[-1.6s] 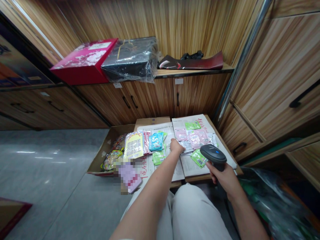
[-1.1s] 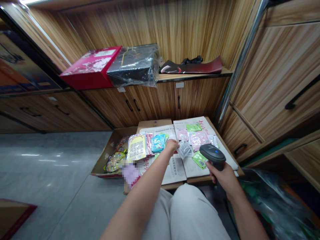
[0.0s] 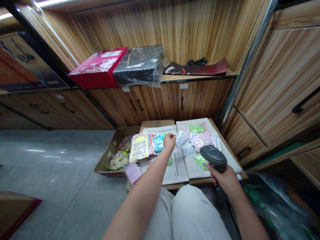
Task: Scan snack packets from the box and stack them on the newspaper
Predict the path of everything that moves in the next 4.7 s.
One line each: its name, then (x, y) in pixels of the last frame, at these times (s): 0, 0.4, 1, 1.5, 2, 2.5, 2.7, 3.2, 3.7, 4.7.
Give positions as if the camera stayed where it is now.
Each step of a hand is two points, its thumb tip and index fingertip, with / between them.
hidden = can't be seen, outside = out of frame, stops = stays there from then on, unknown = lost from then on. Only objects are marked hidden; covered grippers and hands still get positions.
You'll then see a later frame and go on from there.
silver snack packet: (182, 139) (161, 138) (160, 137) (159, 135) (158, 134) (160, 132) stops
left hand: (174, 138)/(175, 137) (157, 141)/(157, 137) (163, 150)/(166, 143) (165, 143)/(164, 138) (166, 143)/(163, 138) (151, 138)/(147, 135) (143, 142)/(133, 143) (146, 143)/(137, 144) (153, 137)/(148, 135) (186, 152)/(180, 144)

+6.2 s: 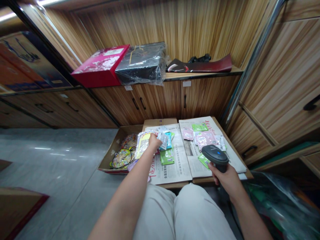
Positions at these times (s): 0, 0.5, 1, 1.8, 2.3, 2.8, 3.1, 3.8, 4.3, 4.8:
black barcode scanner: (215, 156) (215, 156) (216, 156) (237, 156) (242, 158) (231, 156) (222, 157) stops
silver snack packet: (163, 141) (163, 142) (165, 150) (171, 163) stops
green snack packet: (204, 161) (204, 161) (204, 161) (204, 161) (212, 157) (197, 136) (189, 132) (181, 128) (164, 143) (168, 150)
left hand: (161, 143)/(157, 136) (164, 146)/(161, 137) (165, 152)/(163, 142) (194, 154)/(192, 148) (211, 165)/(203, 149) (200, 142)/(194, 139) (191, 138)/(187, 137) (183, 135)/(179, 133) (162, 148)/(160, 146) (167, 148)/(170, 144)
right hand: (207, 163)/(211, 166) (206, 163)/(211, 167) (207, 163)/(212, 167) (226, 162)/(230, 165) (231, 163)/(235, 167) (221, 162)/(226, 165) (214, 164)/(218, 168) stops

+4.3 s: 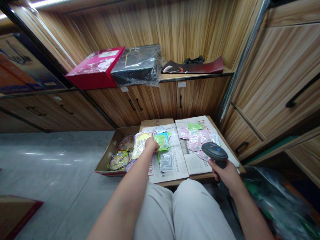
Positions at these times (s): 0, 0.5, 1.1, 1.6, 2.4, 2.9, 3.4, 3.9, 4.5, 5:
black barcode scanner: (215, 153) (216, 153) (222, 153) (225, 154) (215, 155) (216, 154) (214, 154) (214, 154) (215, 155) (219, 155)
green snack packet: (161, 142) (164, 149) stops
pink snack packet: (194, 143) (194, 143) (194, 143) (196, 139) (185, 134) (166, 130) (160, 141) stops
left hand: (159, 148)/(157, 145) (164, 148)/(167, 143) (184, 144)/(184, 141) (197, 147)/(189, 138) (187, 138)/(184, 136) (167, 133)/(163, 131) (157, 142)/(154, 139) (166, 147)/(172, 145) (168, 145)/(172, 143) (184, 136)/(179, 132)
right hand: (206, 159)/(211, 163) (207, 160)/(212, 163) (214, 158)/(218, 162) (217, 159)/(221, 162) (208, 160)/(213, 165) (208, 160)/(213, 164) (206, 161)/(211, 164) (206, 161)/(210, 164) (207, 161)/(212, 164) (211, 160)/(215, 164)

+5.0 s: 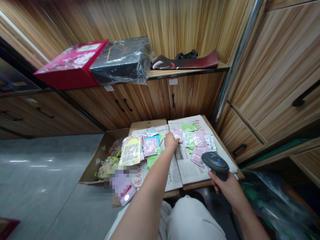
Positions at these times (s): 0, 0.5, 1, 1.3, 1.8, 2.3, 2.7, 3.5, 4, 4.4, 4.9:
black barcode scanner: (215, 163) (214, 163) (212, 164) (204, 167) (206, 167) (207, 167) (208, 167) (231, 165) (233, 165) (229, 165) (216, 167)
pink snack packet: (178, 135) (173, 138) (167, 144) (171, 144) (175, 144) (148, 149) stops
pink snack packet: (198, 157) (198, 157) (198, 157) (198, 157) (198, 157) (198, 157) (198, 157) (198, 157) (201, 154) (196, 154) (185, 138)
left hand: (178, 139)/(172, 135) (174, 142)/(170, 138) (171, 137)/(166, 135) (175, 138)/(170, 136) (176, 139)/(172, 136) (150, 144)/(145, 140) (148, 147)/(146, 141) (179, 150)/(179, 145) (203, 160)/(190, 146) (195, 158)/(191, 153) (187, 145)/(183, 142)
right hand: (207, 170)/(211, 174) (207, 170)/(210, 173) (203, 174)/(208, 176) (198, 178)/(204, 181) (198, 177)/(204, 180) (199, 177)/(204, 180) (199, 177)/(205, 179) (218, 172)/(224, 174) (224, 173)/(227, 175) (219, 172)/(223, 174) (208, 175)/(213, 179)

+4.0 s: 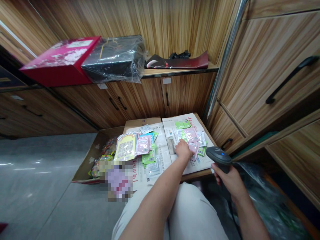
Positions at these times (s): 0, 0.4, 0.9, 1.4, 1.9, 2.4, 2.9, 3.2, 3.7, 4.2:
black barcode scanner: (219, 157) (215, 157) (204, 159) (205, 160) (203, 161) (200, 161) (209, 159) (214, 159) (213, 159) (205, 158)
pink snack packet: (193, 149) (188, 150) (177, 135) (174, 133) (137, 140) (136, 149) (134, 147) stops
green snack packet: hidden hidden (186, 142) (186, 142) (186, 142) (186, 142) (186, 142) (186, 142) (179, 140) (171, 138)
left hand: (194, 155)/(183, 143) (187, 153)/(183, 148) (179, 141)/(175, 139) (173, 139)/(171, 137) (138, 142)/(136, 140) (132, 155)/(129, 150) (162, 139)/(161, 137) (182, 142)/(182, 138) unknown
right hand: (210, 164)/(214, 167) (206, 164)/(211, 166) (196, 166)/(201, 170) (195, 167)/(200, 171) (192, 171)/(198, 172) (190, 171)/(196, 173) (199, 167)/(204, 169) (205, 165)/(209, 168) (205, 164)/(208, 168) (197, 167)/(201, 171)

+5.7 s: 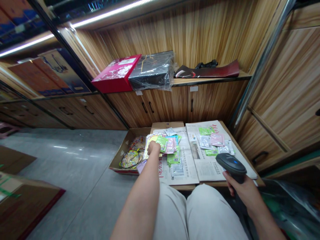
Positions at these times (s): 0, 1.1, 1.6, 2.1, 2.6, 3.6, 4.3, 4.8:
black barcode scanner: (231, 165) (241, 164) (242, 164) (232, 164) (230, 166) (234, 167) (234, 167) (244, 166)
silver snack packet: (205, 142) (204, 139) (203, 138) (202, 141) (205, 142) (162, 141) (161, 143) (159, 142)
left hand: (160, 145)/(158, 142) (204, 142)/(198, 138) (199, 140)/(196, 137) (197, 144)/(196, 141) (199, 144)/(199, 141) (158, 142)/(157, 139) (156, 144)/(154, 141) (198, 140)/(199, 138)
right hand: (221, 171)/(226, 177) (232, 168)/(235, 174) (232, 168)/(235, 174) (226, 172)/(232, 176) (224, 175)/(231, 180) (224, 173)/(229, 179) (225, 174)/(229, 179) (233, 171)/(237, 176)

